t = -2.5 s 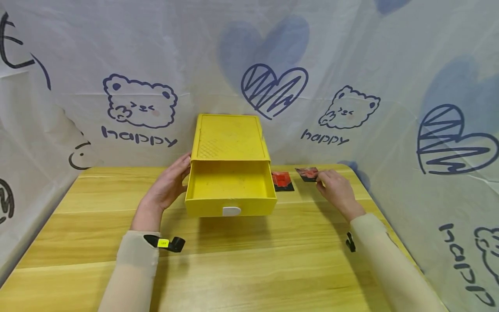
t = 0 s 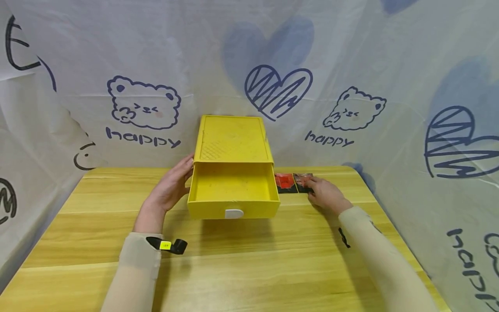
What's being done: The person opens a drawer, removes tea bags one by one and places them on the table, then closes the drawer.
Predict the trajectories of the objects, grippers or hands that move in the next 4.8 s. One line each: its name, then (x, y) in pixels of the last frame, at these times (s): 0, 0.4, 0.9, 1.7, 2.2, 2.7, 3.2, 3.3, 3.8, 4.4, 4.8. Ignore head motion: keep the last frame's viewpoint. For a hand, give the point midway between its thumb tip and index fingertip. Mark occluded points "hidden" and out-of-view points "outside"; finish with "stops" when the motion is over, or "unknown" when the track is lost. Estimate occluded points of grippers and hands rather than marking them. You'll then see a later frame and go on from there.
right hand: (302, 187) (302, 187) (303, 180) (296, 177) (288, 181) (283, 188) (276, 195) (275, 197) (256, 213) (233, 228) (228, 224)

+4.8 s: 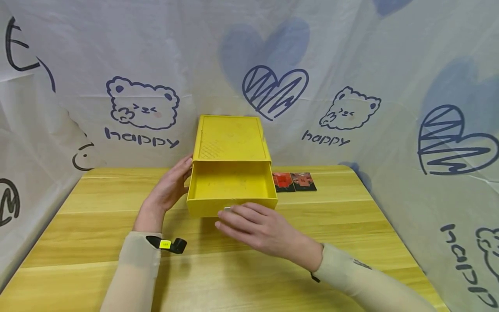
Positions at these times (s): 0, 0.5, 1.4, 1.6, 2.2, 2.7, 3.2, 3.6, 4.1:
yellow drawer with white handle: (232, 195) (232, 195) (232, 190) (232, 187) (231, 180) (232, 177) (232, 174) stops
right hand: (227, 221) (228, 215) (229, 207) (228, 204) (227, 195) (227, 187) (227, 181) stops

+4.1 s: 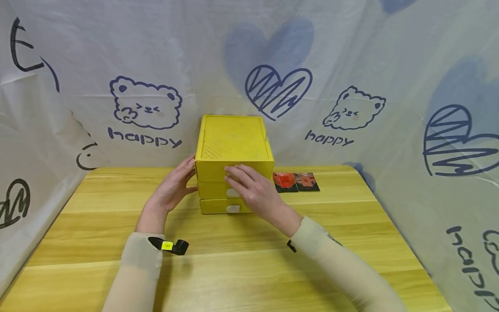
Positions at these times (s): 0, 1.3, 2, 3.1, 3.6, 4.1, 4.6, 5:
yellow drawer with white handle: (234, 191) (234, 191) (234, 191) (234, 195) (234, 199) (234, 204) (234, 211) (234, 214)
right hand: (230, 178) (227, 194) (229, 191) (228, 200) (229, 207) (230, 215) (230, 225) (230, 231)

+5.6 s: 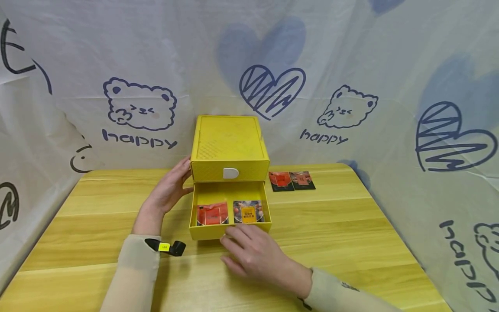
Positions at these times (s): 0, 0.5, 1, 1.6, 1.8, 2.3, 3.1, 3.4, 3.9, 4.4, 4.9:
dark tea bag with yellow-orange label: (249, 212) (249, 212) (249, 212) (249, 212) (249, 212) (242, 212) (241, 212) (241, 212) (240, 208) (239, 201) (241, 196)
right hand: (222, 244) (225, 240) (233, 213) (236, 202) (237, 206) (238, 211) (239, 212) (238, 211) (235, 213) (236, 203) (240, 197)

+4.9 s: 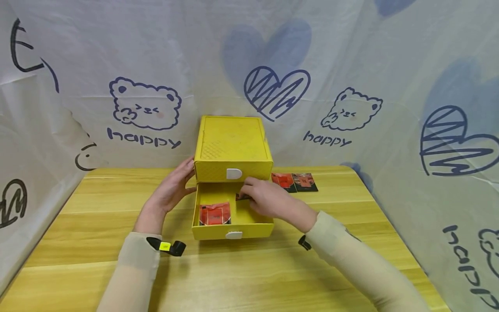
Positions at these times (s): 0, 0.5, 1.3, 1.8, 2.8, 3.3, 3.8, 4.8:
dark tea bag with yellow-orange label: (244, 197) (247, 198) (254, 194) (271, 188) (284, 179) (286, 183) (287, 191) (288, 206)
right hand: (243, 197) (249, 194) (258, 191) (268, 186) (286, 186) (287, 191) (288, 195) (287, 205)

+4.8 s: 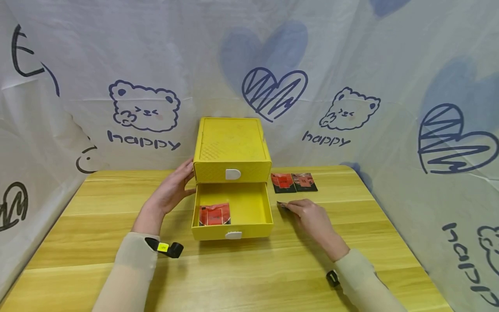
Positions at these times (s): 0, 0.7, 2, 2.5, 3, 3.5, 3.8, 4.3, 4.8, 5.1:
right hand: (286, 205) (284, 210) (284, 209) (283, 208) (278, 194) (268, 192) (256, 195) (239, 208) (228, 212) (224, 216)

